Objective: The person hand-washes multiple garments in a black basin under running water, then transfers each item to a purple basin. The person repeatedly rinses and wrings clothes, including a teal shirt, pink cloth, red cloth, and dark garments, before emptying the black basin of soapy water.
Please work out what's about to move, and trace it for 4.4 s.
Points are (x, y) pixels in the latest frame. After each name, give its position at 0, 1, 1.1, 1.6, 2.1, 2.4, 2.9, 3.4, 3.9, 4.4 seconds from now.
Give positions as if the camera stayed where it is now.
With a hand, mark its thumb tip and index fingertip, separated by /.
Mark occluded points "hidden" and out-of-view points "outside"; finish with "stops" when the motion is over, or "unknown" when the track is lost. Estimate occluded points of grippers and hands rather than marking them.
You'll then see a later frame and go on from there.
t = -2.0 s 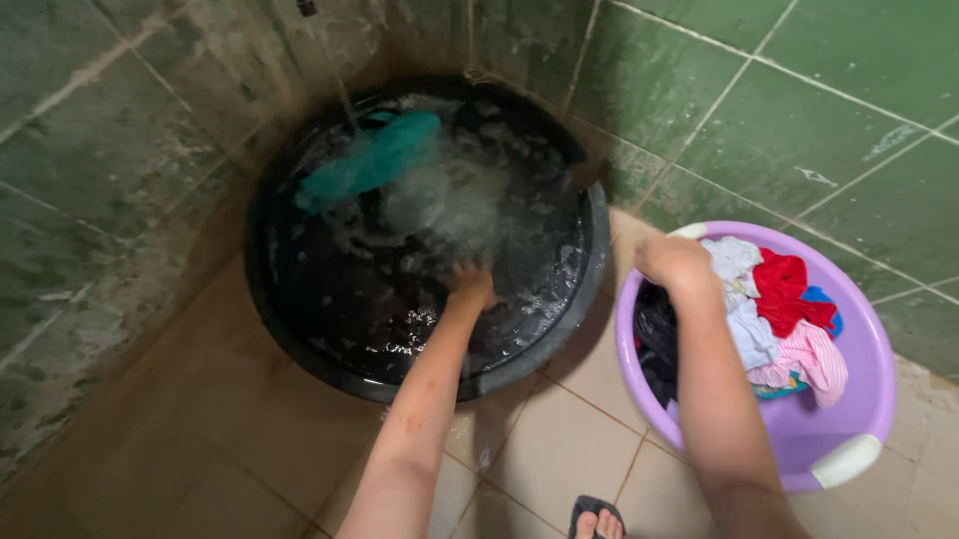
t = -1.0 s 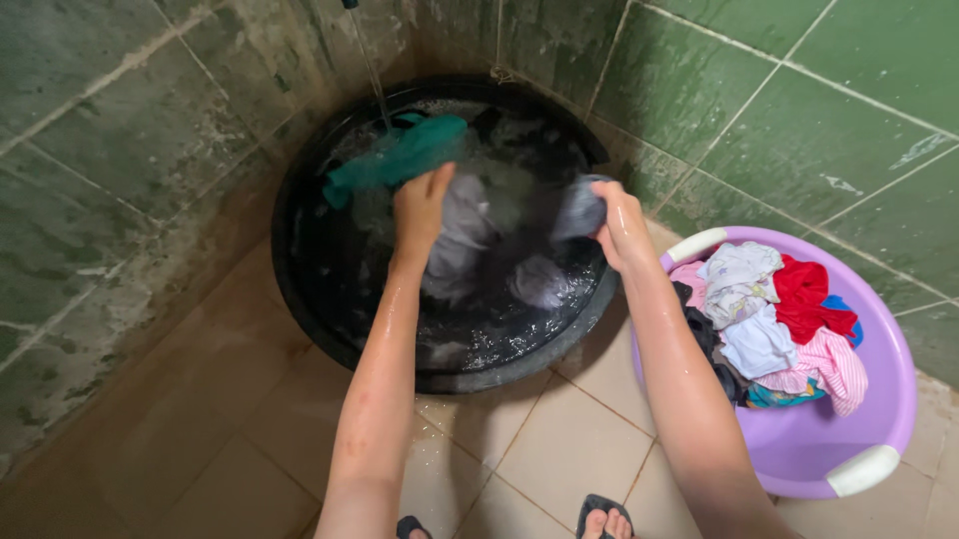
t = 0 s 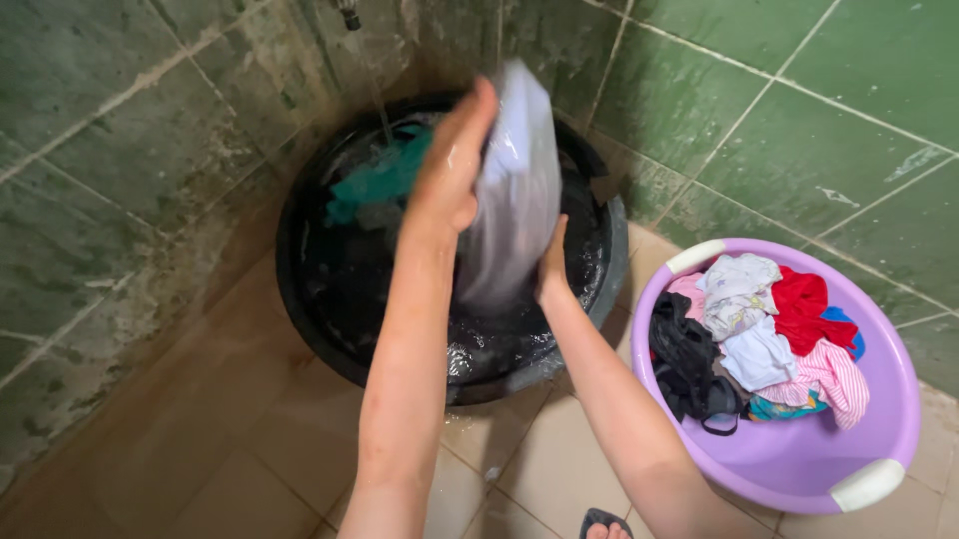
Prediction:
lavender-blue garment: (512, 187) (483, 243) (492, 247) (500, 237) (504, 222) (515, 224) (596, 216) (791, 332) stops
left hand: (477, 101)/(507, 98) (459, 249)/(446, 255) (476, 267)/(463, 265) (508, 151)/(506, 176) (459, 182)/(500, 182) (498, 182)/(492, 181) (576, 202)/(574, 195) (484, 289)/(463, 259) (459, 309)/(453, 288) (481, 280)/(456, 242)
right hand: (566, 209)/(533, 207) (498, 272)/(515, 226) (503, 282)/(515, 238) (528, 217)/(529, 226) (496, 190)/(508, 170) (537, 179)/(518, 184) (618, 174)/(601, 191) (721, 250)/(746, 250) (477, 268)/(479, 257) (500, 195)/(496, 191)

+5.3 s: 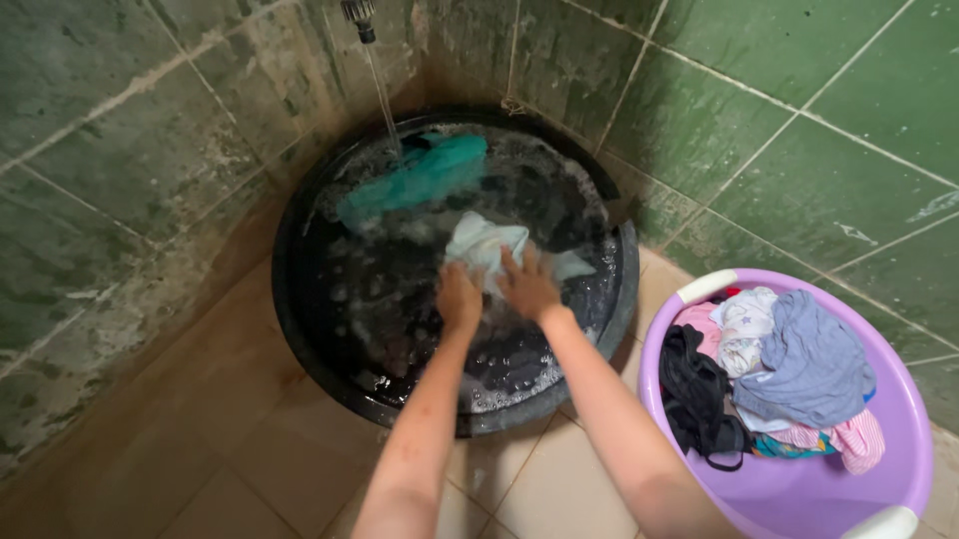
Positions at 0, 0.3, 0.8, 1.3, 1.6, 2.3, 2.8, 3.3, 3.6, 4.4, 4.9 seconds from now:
light blue garment: (494, 250) (509, 272) (519, 228) (520, 212) (599, 238) (832, 361) stops
navy and light grey garment: hidden hidden hidden hidden hidden hidden (547, 219) (466, 236) (496, 247) (508, 258) (549, 227)
left hand: (479, 272)/(461, 264) (485, 273)/(480, 268) (474, 157)/(479, 165) (498, 198)/(511, 200) (535, 214)/(541, 221) (528, 274)/(511, 246) (549, 188)/(550, 187) (453, 218)/(475, 209) (484, 210)/(490, 215) (506, 299)/(458, 234) (542, 188)/(531, 164)
right hand: (497, 279)/(506, 249) (502, 265)/(504, 257) (566, 188)/(547, 183) (538, 192)/(534, 211) (613, 166)/(624, 192) (681, 257)/(707, 242) (575, 221)/(549, 226) (446, 232)/(459, 225) (525, 211)/(536, 215) (507, 192)/(515, 164) (559, 187)/(524, 193)

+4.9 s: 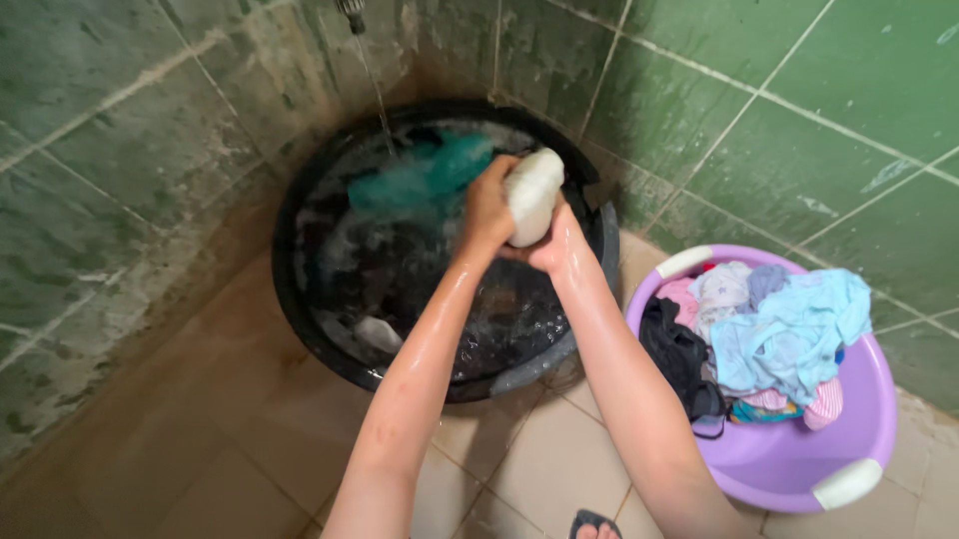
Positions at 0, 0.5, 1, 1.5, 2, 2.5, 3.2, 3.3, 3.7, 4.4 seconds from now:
navy and light grey garment: (532, 196) (518, 240) (683, 267) (708, 330) stops
rust-brown garment: hidden hidden hidden hidden (533, 270) (504, 301) (535, 191) (534, 185) (544, 200) (633, 249)
left hand: (532, 175)/(522, 153) (511, 243)/(512, 230) (535, 307)/(545, 253) (536, 294)/(524, 282) (514, 172)/(511, 171) (499, 277)/(481, 249) (489, 174)/(526, 171) (501, 160)/(513, 155) (569, 199)/(552, 185) (590, 253)/(596, 257)
right hand: (549, 178)/(517, 184) (515, 203)/(520, 205) (666, 232)/(709, 201) (656, 260)/(674, 248) (531, 267)/(533, 218) (512, 285)/(515, 259) (563, 187)/(562, 148) (569, 184)/(563, 162) (578, 168)/(557, 177) (637, 216)/(656, 242)

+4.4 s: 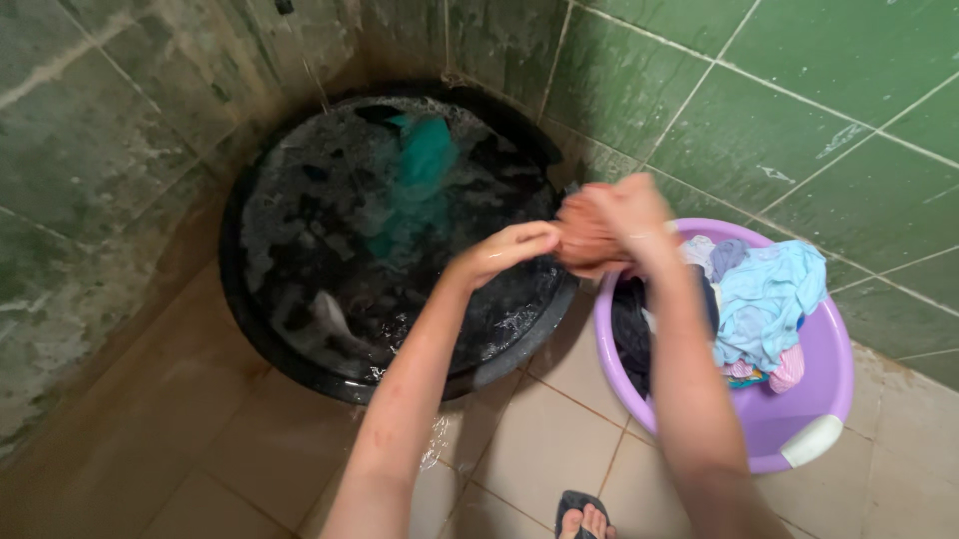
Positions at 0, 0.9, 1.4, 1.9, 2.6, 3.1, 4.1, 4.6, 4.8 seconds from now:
rust-brown garment: (589, 235) (693, 255) stops
teal shirt: (417, 172) (417, 172) (432, 211) (483, 161) (497, 206) (612, 258) (688, 296) stops
small pinkish-white cloths: (330, 314) (330, 314) (330, 314) (330, 314) (330, 314) (330, 314) (469, 214) (502, 246) (493, 264)
left hand: (548, 236)/(555, 239) (455, 299)/(453, 278) (442, 299)/(419, 276) (442, 155)/(426, 133) (480, 174)/(498, 180) (506, 275)/(529, 234) (474, 174)/(472, 179) (392, 299)/(367, 277) (389, 293)/(372, 279)
right hand: (593, 194)/(613, 219) (418, 228)/(414, 201) (460, 250)/(456, 241) (544, 170)/(540, 152) (486, 168)/(493, 173) (608, 200)/(629, 214) (522, 186)/(475, 195) (478, 270)/(480, 255) (473, 291)/(474, 274)

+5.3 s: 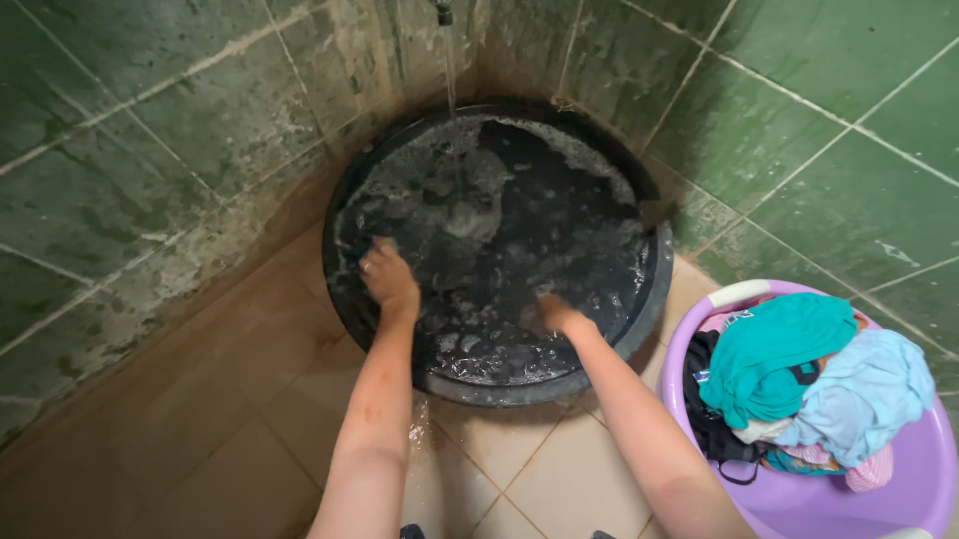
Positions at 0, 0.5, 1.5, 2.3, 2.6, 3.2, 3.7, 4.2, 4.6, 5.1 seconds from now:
small pinkish-white cloths: (541, 263) (517, 243) (619, 227) (707, 406) (713, 423) stops
dark grey-brown garment: hidden hidden hidden hidden (536, 231) (470, 275) (491, 271) (528, 220) (582, 214) (815, 327)
left hand: (395, 249)/(384, 237) (554, 268)/(562, 252) (589, 192)/(588, 184) (510, 286)/(493, 271) (576, 169)/(566, 175) (457, 273)/(443, 267) (511, 215)/(498, 205) (496, 186)/(539, 188) (573, 198)/(576, 200) (744, 288)/(741, 293)
right hand: (525, 314)/(526, 309) (557, 242)/(549, 242) (613, 207)/(616, 179) (690, 424)/(698, 383) (629, 315)/(639, 296) (483, 312)/(484, 281) (510, 249)/(499, 252) (522, 186)/(545, 163) (602, 192)/(599, 211) (877, 275)/(932, 271)

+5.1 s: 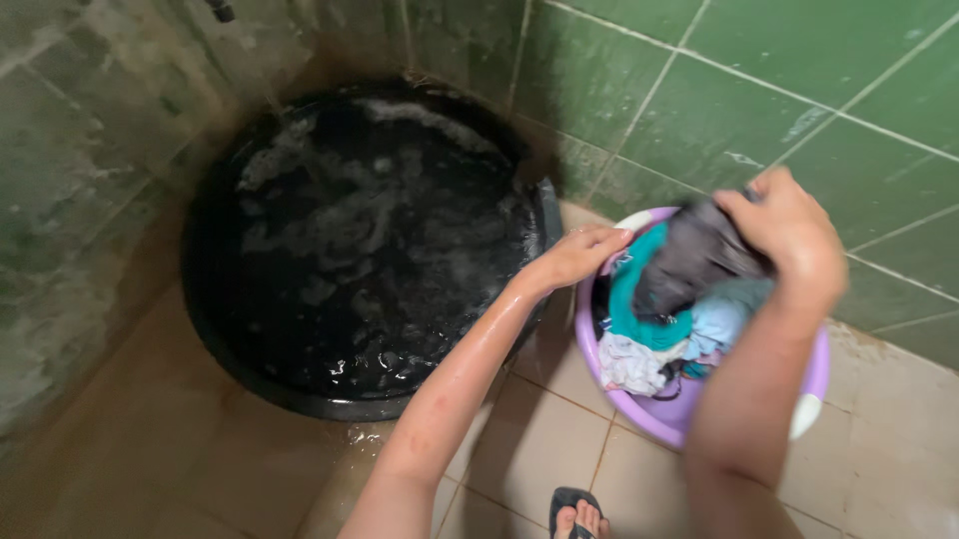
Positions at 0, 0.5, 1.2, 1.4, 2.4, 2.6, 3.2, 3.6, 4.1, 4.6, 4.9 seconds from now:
dark grey-brown garment: (694, 258) (695, 291) stops
dark navy-purple garment: hidden hidden hidden (426, 295) (436, 267) (433, 268) (462, 163) (492, 184) (493, 246) (737, 282) (778, 288)
left hand: (623, 238)/(625, 242) (376, 254)/(335, 214) (402, 306)/(386, 278) (408, 308)/(401, 286) (423, 283)/(427, 245) (434, 298)/(433, 250) (411, 144)/(393, 125) (454, 181)/(473, 146) (503, 220)/(507, 227) (464, 264)/(437, 225) (451, 275)/(430, 246)
right hand: (727, 200)/(770, 185) (493, 217)/(505, 210) (418, 304)/(413, 277) (435, 309)/(432, 285) (456, 274)/(445, 250) (459, 263)/(451, 245) (530, 143)/(519, 135) (524, 130)/(501, 148) (477, 217)/(501, 222) (732, 214)/(792, 200) (685, 216)/(731, 208)

